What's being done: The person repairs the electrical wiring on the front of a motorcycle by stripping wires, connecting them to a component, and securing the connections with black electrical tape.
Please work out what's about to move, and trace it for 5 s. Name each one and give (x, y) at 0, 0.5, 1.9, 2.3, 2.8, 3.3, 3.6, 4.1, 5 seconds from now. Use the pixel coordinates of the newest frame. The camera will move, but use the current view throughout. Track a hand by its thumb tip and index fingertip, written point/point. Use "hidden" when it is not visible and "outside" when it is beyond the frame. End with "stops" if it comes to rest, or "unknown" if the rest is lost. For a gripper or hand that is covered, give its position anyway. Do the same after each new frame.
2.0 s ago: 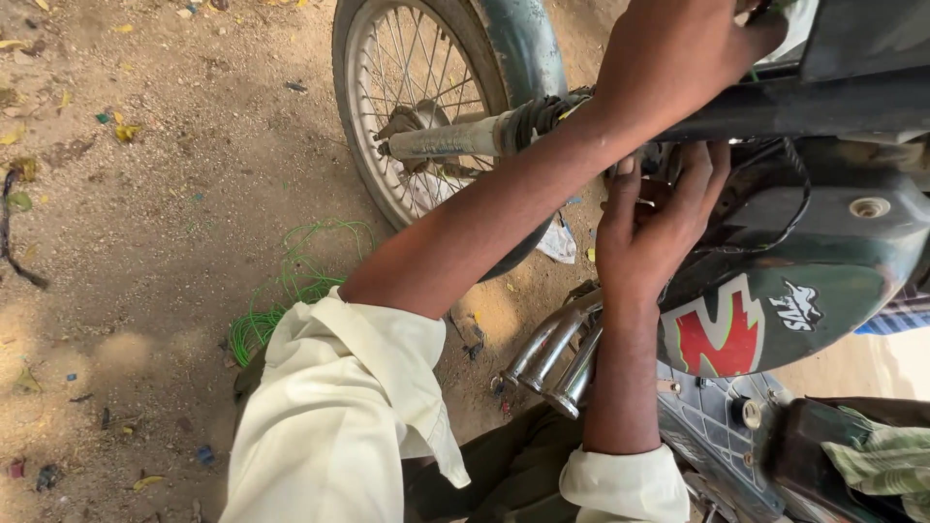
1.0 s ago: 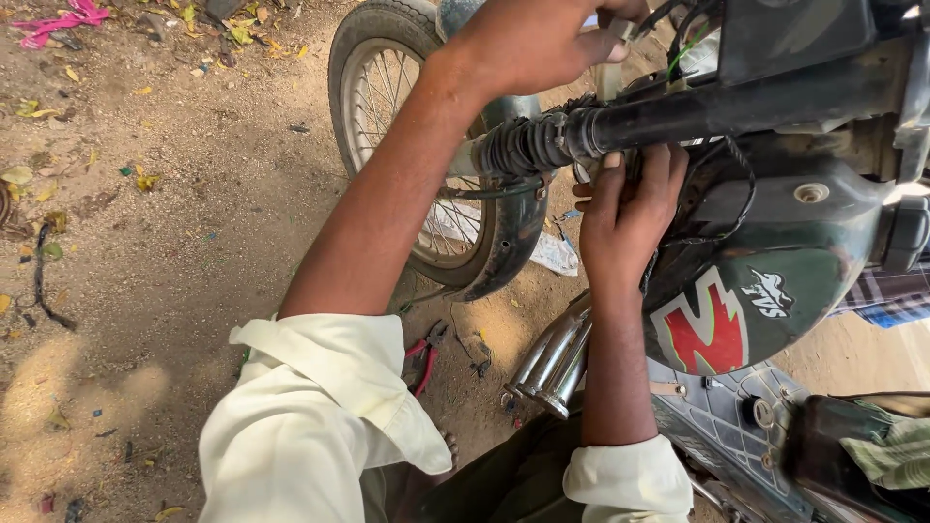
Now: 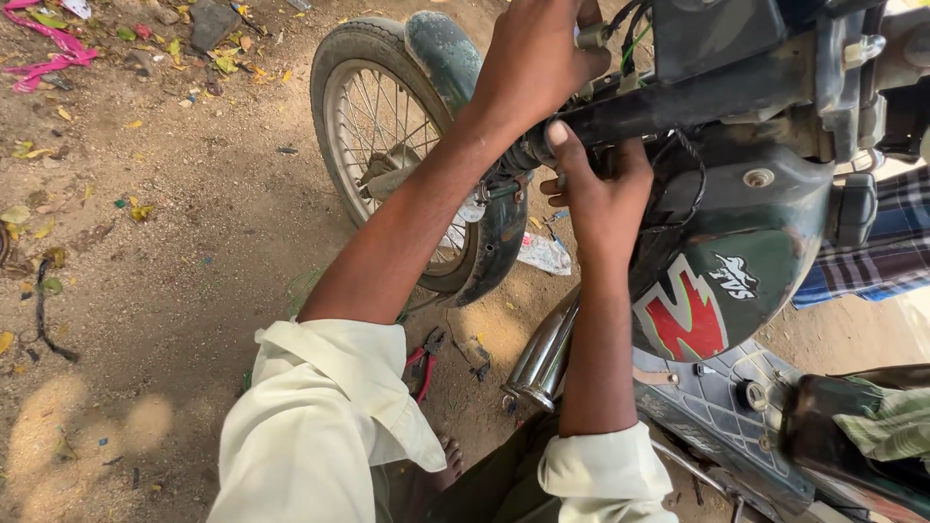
cream connector on black cable: (589, 38) (592, 77) (585, 73) (577, 96) (583, 109) (584, 96) (584, 95) (587, 114) (574, 92)
LED bulb with yellow wires and white plug: (469, 208) (490, 190) (467, 210) (471, 218) (493, 232) (487, 230) (478, 226) (472, 235) (462, 249)
left hand: (597, 56)/(586, 16) (598, 74)/(587, 53) (592, 51)/(598, 26) (587, 74)/(589, 61) (598, 80)/(594, 69) (591, 65)/(590, 58) (592, 65)/(587, 56) (597, 87)/(596, 36) (583, 56)/(552, 63)
right hand: (569, 131)/(584, 134) (588, 112)/(601, 113) (582, 107)/(605, 107) (575, 122)/(603, 111) (575, 121)/(619, 115) (585, 127)/(620, 119) (582, 125)/(613, 121) (578, 126)/(607, 121) (571, 114)/(602, 107)

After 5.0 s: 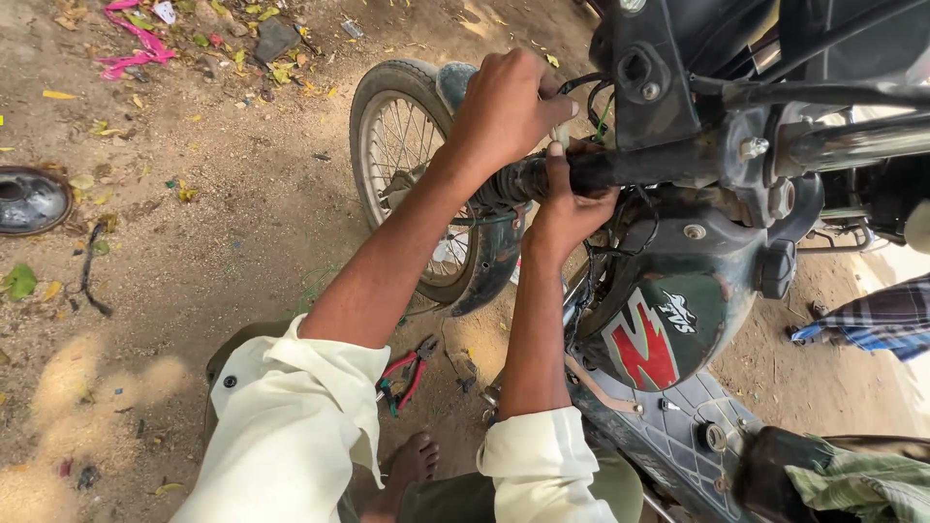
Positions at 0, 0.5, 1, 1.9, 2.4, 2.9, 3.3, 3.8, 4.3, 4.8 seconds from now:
cream connector on black cable: (559, 132) (559, 136) (558, 137) (571, 98) (573, 114) (583, 108) (583, 105) (576, 117) (582, 114) (578, 106)
LED bulb with yellow wires and white plug: (448, 250) (454, 245) (458, 241) (444, 244) (483, 270) (467, 243) (465, 241) (463, 238) (475, 250) (486, 262)
left hand: (568, 104)/(543, 107) (567, 108)/(544, 120) (569, 114)/(554, 121) (583, 107)/(564, 114) (574, 73)/(576, 95) (573, 90)/(581, 100) (580, 113)/(593, 95) (563, 81)/(583, 104) (580, 81)/(579, 100) (551, 74)/(576, 94)
right hand: (556, 150)/(583, 148) (551, 152)/(582, 150) (551, 148)/(584, 145) (558, 133)/(573, 121) (570, 132)/(557, 136) (578, 132)/(556, 145) (575, 139)/(554, 150) (577, 140)/(552, 149) (592, 131)/(561, 153) (566, 129)/(562, 121)

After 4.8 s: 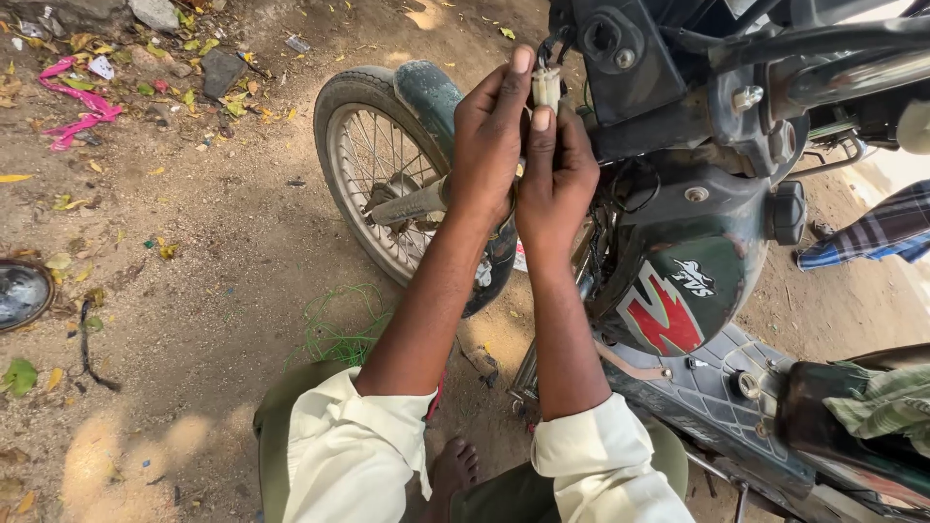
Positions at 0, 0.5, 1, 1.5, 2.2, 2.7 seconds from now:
cream connector on black cable: (546, 89) (527, 115) (532, 112) (499, 27) (523, 96) (534, 87)
LED bulb with yellow wires and white plug: (484, 270) (454, 324) (455, 390) (445, 346) (274, 86) (475, 22)
left hand: (512, 62)/(542, 76) (495, 144)/(507, 136) (528, 125)/(549, 93) (518, 49)/(512, 19) (410, 15)/(417, 9) outside
right hand: (539, 116)/(532, 107) (483, 195)/(541, 132) (505, 276)/(506, 261) (512, 257)/(513, 240) (529, 144)/(556, 99) (530, 108)/(587, 61)

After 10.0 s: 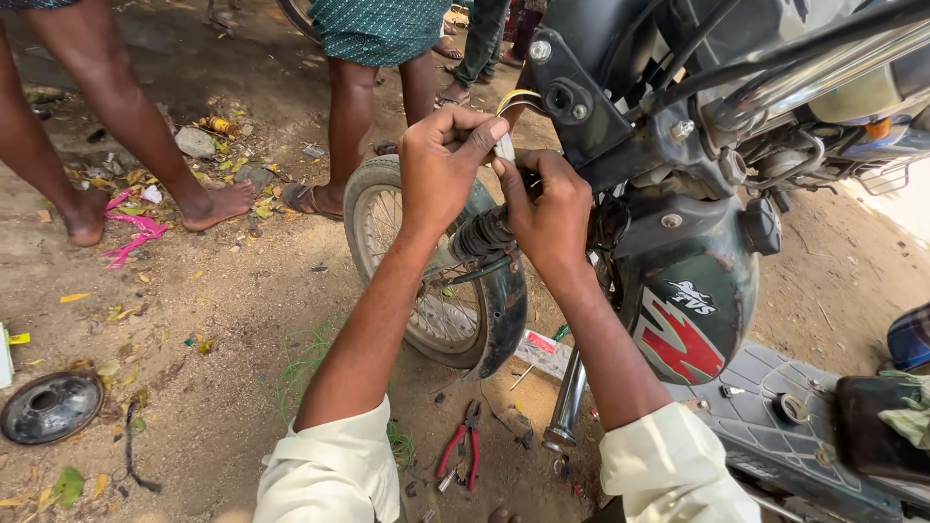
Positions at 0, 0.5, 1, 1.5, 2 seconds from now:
left hand: (500, 123)/(495, 124) (492, 139)/(497, 123) (484, 147)/(497, 137) (500, 147)/(496, 140) (506, 122)/(495, 106)
right hand: (497, 163)/(518, 164) (504, 163)/(520, 159) (507, 166)/(521, 157) (504, 175)/(523, 145) (526, 346)/(520, 334)

